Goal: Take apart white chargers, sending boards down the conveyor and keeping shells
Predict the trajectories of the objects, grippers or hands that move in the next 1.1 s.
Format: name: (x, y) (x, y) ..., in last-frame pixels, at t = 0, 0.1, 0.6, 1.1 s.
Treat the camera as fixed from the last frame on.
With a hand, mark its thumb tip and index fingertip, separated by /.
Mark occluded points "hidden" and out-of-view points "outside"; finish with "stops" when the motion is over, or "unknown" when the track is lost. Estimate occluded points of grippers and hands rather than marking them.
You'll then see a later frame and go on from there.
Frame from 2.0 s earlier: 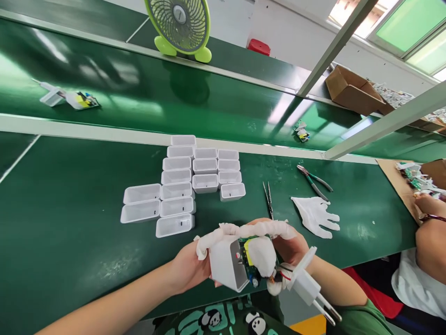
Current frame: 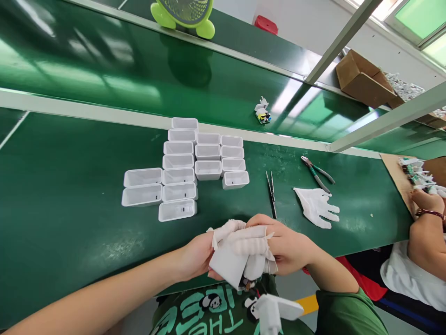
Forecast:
white charger shell: (229, 262) (231, 255) (251, 234) (247, 238)
circuit board with white plug: (255, 267) (254, 265) (247, 235) (242, 245)
left hand: (236, 224)/(250, 245) (234, 218)/(245, 227) (246, 274)/(251, 244) (232, 248)/(241, 242)
right hand: (255, 270)/(231, 251) (252, 264)/(235, 249) (248, 237)/(250, 221) (242, 129)/(246, 112)

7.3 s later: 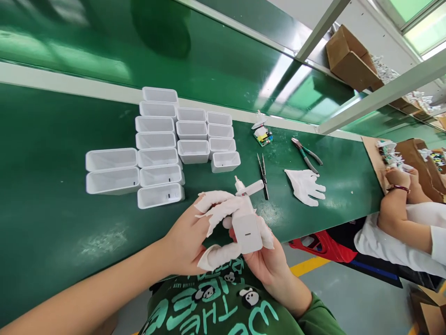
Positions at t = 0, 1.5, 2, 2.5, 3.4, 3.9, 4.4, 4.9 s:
white charger shell: (247, 231) (258, 246) (275, 273) (273, 234) (294, 53) stops
circuit board with white plug: (246, 193) (251, 247) (272, 278) (269, 238) (295, 29) stops
circuit board with white plug: (262, 134) (262, 134) (262, 134) (262, 134) (265, 132) (263, 149) (421, 137) (264, 241)
white charger shell: (161, 195) (161, 195) (161, 195) (161, 195) (190, 200) (218, 210) (226, 206) (232, 216)
right hand: (258, 219)/(238, 216) (247, 260)/(265, 226) (249, 275)/(274, 225) (257, 227)/(268, 192) (267, 146)/(269, 138) (274, 154)/(259, 141) (352, 158)/(384, 113) (274, 263)/(254, 210)

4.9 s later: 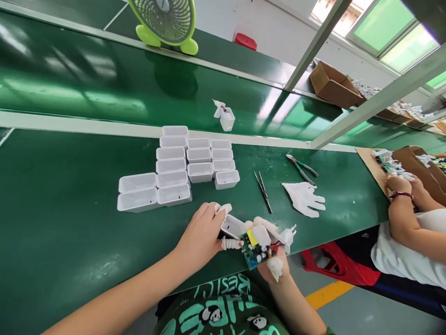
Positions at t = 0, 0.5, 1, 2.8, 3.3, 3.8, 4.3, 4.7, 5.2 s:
circuit board with white plug: (259, 245) (271, 234) (259, 248) (257, 247) (254, 244) (253, 244) (250, 260) (234, 234) (234, 230)
white charger shell: (233, 228) (241, 228) (233, 246) (232, 246) (233, 243) (233, 242) (238, 254) (235, 237) (238, 232)
left hand: (230, 235)/(230, 208) (237, 242)/(242, 213) (241, 253)/(254, 224) (241, 255)/(252, 219) (242, 257)/(249, 220) (247, 262)/(250, 227) (241, 282)/(248, 220) (241, 252)/(241, 215) (221, 250)/(210, 259)
right hand: (272, 269)/(253, 221) (280, 256)/(270, 216) (267, 281)/(269, 229) (259, 274)/(262, 224) (253, 268)/(259, 223) (256, 258)/(261, 221) (269, 280)/(261, 226) (239, 244)/(243, 214) (236, 240)/(239, 216)

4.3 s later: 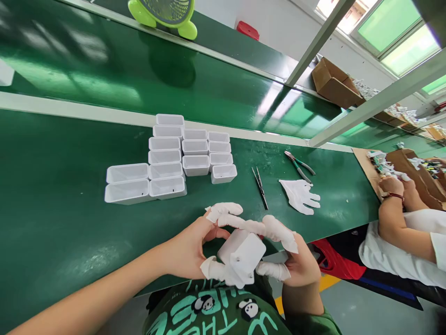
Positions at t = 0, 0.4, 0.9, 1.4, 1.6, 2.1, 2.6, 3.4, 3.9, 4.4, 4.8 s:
circuit board with white plug: (246, 256) (229, 229) (229, 225) (229, 220) (222, 223) (232, 219) (241, 215) (239, 214) (236, 213) stops
white charger shell: (233, 249) (230, 232) (233, 228) (229, 224) (224, 228) (235, 223) (246, 217) (244, 217) stops
left hand: (236, 278)/(244, 216) (236, 248)/(237, 211) (216, 245)/(204, 254) (217, 208)/(224, 208) (213, 207)/(221, 197) (198, 205)/(207, 200) (211, 206)/(223, 200) (212, 210)/(224, 207) (212, 210)/(226, 209) (211, 211)/(227, 211) (212, 212)/(226, 215)
right hand: (264, 275)/(258, 222) (234, 239)/(239, 210) (231, 235)/(235, 211) (230, 233)/(233, 215) (223, 240)/(217, 225) unknown

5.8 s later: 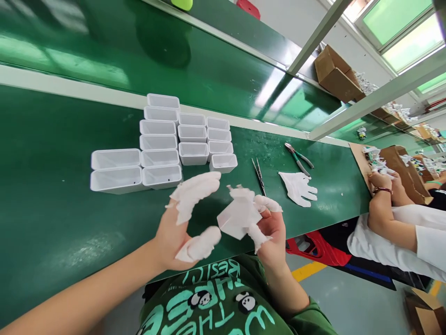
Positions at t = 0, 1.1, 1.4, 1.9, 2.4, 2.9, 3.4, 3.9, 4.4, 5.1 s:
circuit board with white plug: (242, 200) hidden (233, 155) (254, 83) (287, 11) stops
white charger shell: (236, 219) (202, 215) (221, 188) (258, 94) (290, 33) stops
white charger shell: (224, 163) (224, 163) (224, 163) (224, 163) (224, 163) (227, 169) (228, 170) (232, 173) (232, 179) (234, 192)
left hand: (221, 224)/(227, 183) (236, 237)/(227, 189) (228, 216)/(219, 175) (216, 197)/(230, 173) (216, 195)/(226, 175) (216, 196)/(225, 175) (217, 191)/(222, 170) (216, 193)/(217, 168) (217, 195)/(219, 172) (223, 207)/(232, 180)
right hand: (248, 222)/(252, 200) (239, 217)/(225, 217) (253, 186)/(257, 183) (251, 104)/(264, 85) (245, 188)/(242, 164) (250, 198)/(240, 194) (249, 198)/(241, 196) (248, 186)/(245, 180) (247, 186)/(239, 183) (234, 208)/(240, 203)

